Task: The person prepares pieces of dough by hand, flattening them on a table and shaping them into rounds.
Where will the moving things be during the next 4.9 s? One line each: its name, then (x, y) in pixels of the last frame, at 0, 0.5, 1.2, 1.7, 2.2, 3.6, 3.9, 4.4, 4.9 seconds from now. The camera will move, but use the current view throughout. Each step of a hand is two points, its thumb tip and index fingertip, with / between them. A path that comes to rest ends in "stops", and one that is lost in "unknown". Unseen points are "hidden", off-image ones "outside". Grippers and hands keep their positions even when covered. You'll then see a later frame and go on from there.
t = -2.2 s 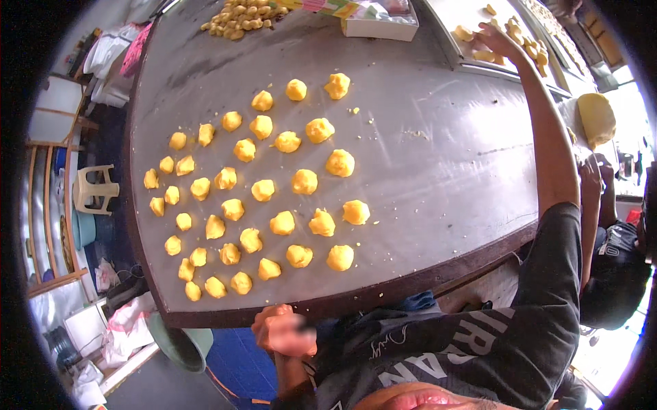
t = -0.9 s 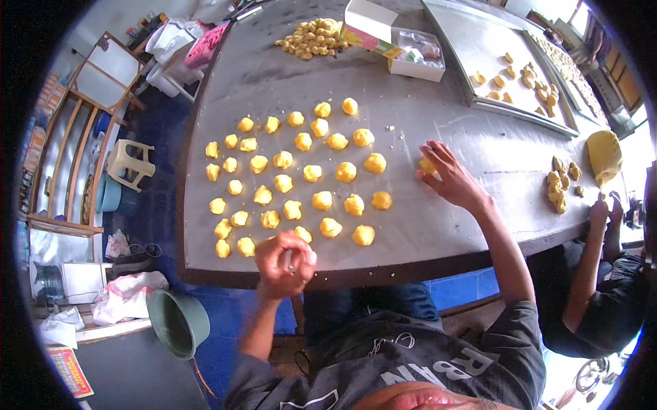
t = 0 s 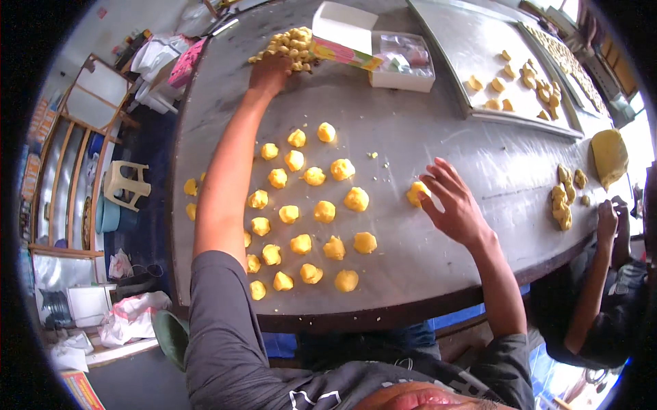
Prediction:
yellow filling ball: (418, 194) (418, 194) (418, 194) (418, 194) (418, 194) (418, 194) (418, 194) (368, 293) (374, 291)
pale dough wrapper: hidden (284, 65) (389, 139) (456, 204) (455, 205) (374, 287) (368, 278) (367, 286) (368, 288)
left hand: (284, 68)/(283, 63) (295, 74)/(292, 70) (345, 238)/(359, 200) (249, 317)/(234, 297) (253, 318)/(239, 300) (402, 296)/(385, 297) (395, 280)/(380, 291) (392, 285)/(380, 287) (394, 291)/(376, 286)
right hand: (425, 195)/(424, 179) (473, 161)/(478, 146) (435, 175)/(462, 141) (435, 160)/(461, 127) (436, 160)/(458, 131) (401, 256)/(402, 215) (411, 201)/(417, 179) (360, 323)/(375, 272) (366, 309)/(389, 242)

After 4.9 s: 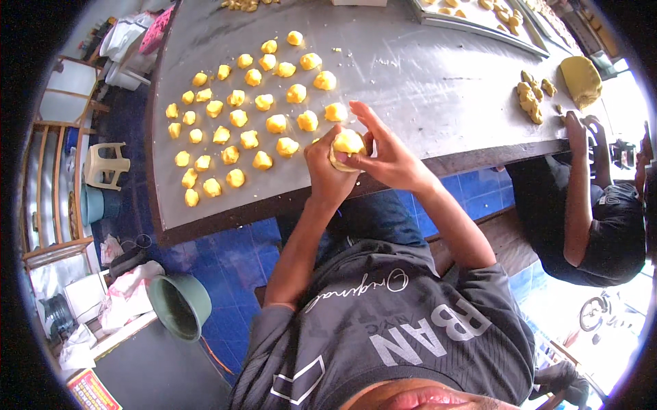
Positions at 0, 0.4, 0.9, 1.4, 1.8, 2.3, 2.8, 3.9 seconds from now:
yellow filling ball: (348, 143) (350, 145) (352, 163) (343, 180) (345, 181) (345, 183) (327, 179) (301, 158)
pale dough wrapper: (344, 158) (345, 151) (341, 167) (328, 180) (330, 182) (329, 184) (313, 182) (307, 161)
left hand: (368, 145)/(349, 140) (375, 152)/(361, 143) (375, 166)/(363, 155) (372, 169)/(356, 169) (375, 171)/(357, 170) (376, 172)/(355, 171) (352, 167)/(331, 159) (322, 149)/(304, 147)
right hand: (341, 160)/(358, 103) (341, 153)/(357, 98) (350, 167)/(365, 110) (471, 208)/(489, 188) (435, 284)/(456, 279) (459, 275)/(480, 273) (341, 195)/(365, 134) (294, 181)/(292, 112)

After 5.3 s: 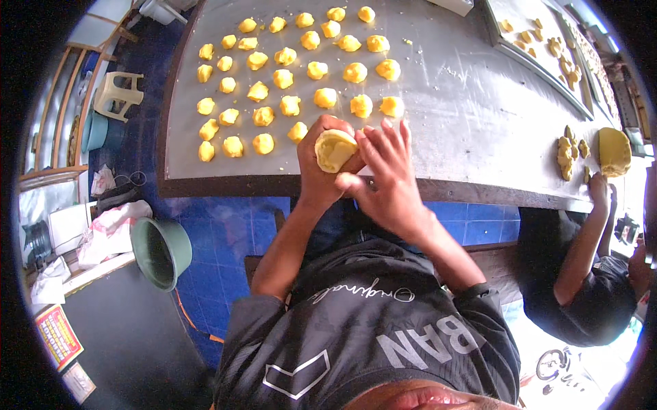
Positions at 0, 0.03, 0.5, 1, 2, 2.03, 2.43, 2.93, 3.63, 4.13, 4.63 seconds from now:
yellow filling ball: (336, 151) (335, 151) (334, 154) (343, 162) hidden hidden hidden hidden hidden hidden hidden
pale dough wrapper: (336, 152) (335, 152) (334, 155) (343, 162) (349, 165) (349, 166) (353, 159) (355, 150) (401, 146) (449, 106) (438, 110)
left hand: (372, 152)/(350, 137) (371, 150)/(348, 135) (369, 145)/(348, 139) (378, 158)/(342, 117) (378, 164)/(351, 99) (382, 167)/(353, 101) (381, 162)/(369, 146) (381, 154)/(365, 141) (415, 153)/(411, 120) (441, 118)/(465, 88) (439, 125)/(452, 103)
right hand: (337, 181)/(357, 133) (332, 188)/(355, 136) (340, 204)/(350, 145) (348, 159)/(352, 123) (354, 200)/(349, 177) (353, 204)/(350, 178) (352, 174)/(360, 119) (344, 164)/(365, 109) (432, 155)/(441, 123) (490, 132)/(503, 120) (481, 129)/(496, 116)

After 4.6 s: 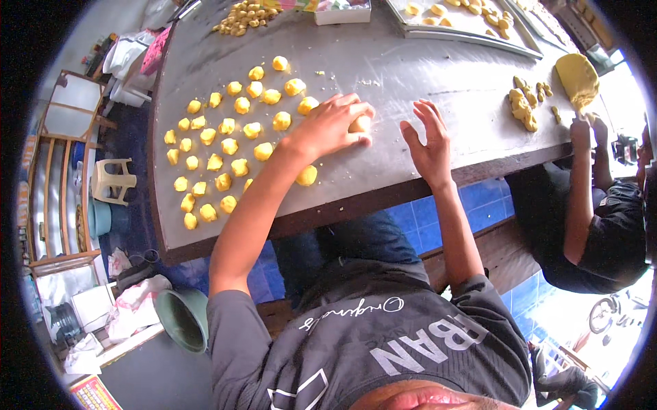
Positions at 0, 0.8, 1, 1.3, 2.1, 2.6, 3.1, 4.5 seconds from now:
pale dough wrapper: (360, 124) (361, 123) (362, 121) (362, 118) (366, 122) (368, 124) (369, 124) (384, 119)
left hand: (367, 137)/(372, 112) (200, 243)/(188, 242) (206, 235)/(195, 233) (207, 232)/(197, 232) (211, 231)/(202, 231) (204, 238)/(200, 231) (203, 242)/(199, 234) (213, 238)/(207, 233)
right hand: (406, 123)/(416, 104) (344, 128)/(348, 108) (345, 126)/(343, 103) (347, 126)/(346, 100) (364, 140)/(354, 108) (320, 100)/(331, 61) (336, 92)/(347, 63) (387, 127)/(372, 109)

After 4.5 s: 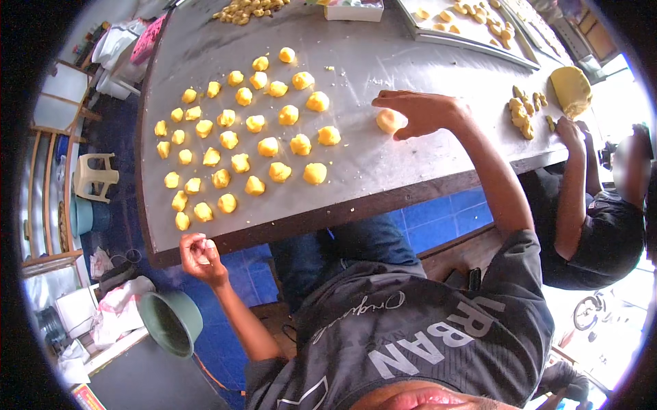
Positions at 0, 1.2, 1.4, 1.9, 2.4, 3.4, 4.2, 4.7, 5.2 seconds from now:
pale dough wrapper: (390, 120) (386, 118) (390, 113) (391, 117) (395, 117) (404, 116) (403, 117) (433, 25) hidden
right hand: (393, 128)/(379, 110) (376, 130)/(373, 105) (378, 122)/(384, 82) (379, 132)/(379, 93) (384, 134)/(385, 104) (394, 134)/(386, 96) (400, 131)/(392, 114) (422, 20)/(422, 18) (373, 22)/(369, 18)

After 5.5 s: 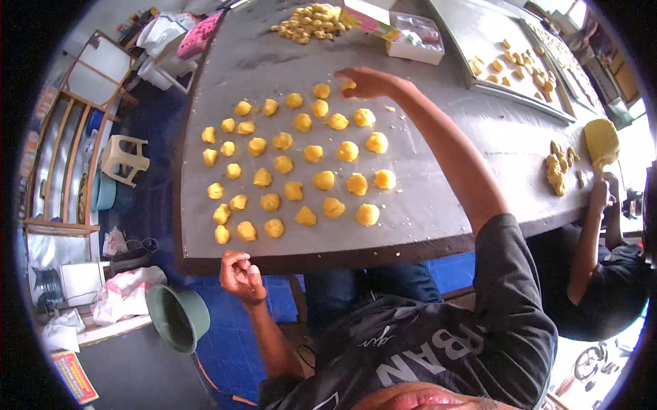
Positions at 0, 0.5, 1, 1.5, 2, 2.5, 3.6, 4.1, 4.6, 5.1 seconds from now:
yellow filling ball: (348, 85) (395, 108) stops
left hand: (252, 265)/(245, 258) (257, 270)/(249, 261) (271, 268)/(257, 265) (265, 264)/(255, 262) (272, 266)/(259, 264) (269, 269)/(258, 263) (265, 266)/(257, 261) (267, 266)/(258, 260) (260, 267)/(254, 260) (323, 242)/(316, 239)
right hand: (339, 95)/(334, 79) (362, 85)/(365, 75) (328, 31)/(334, 32) (335, 38)/(339, 41) (328, 28)/(333, 35) (457, 152)/(458, 144) (424, 111)/(442, 83) (440, 121)/(457, 101) (446, 150)/(445, 146) (452, 147)/(445, 138)

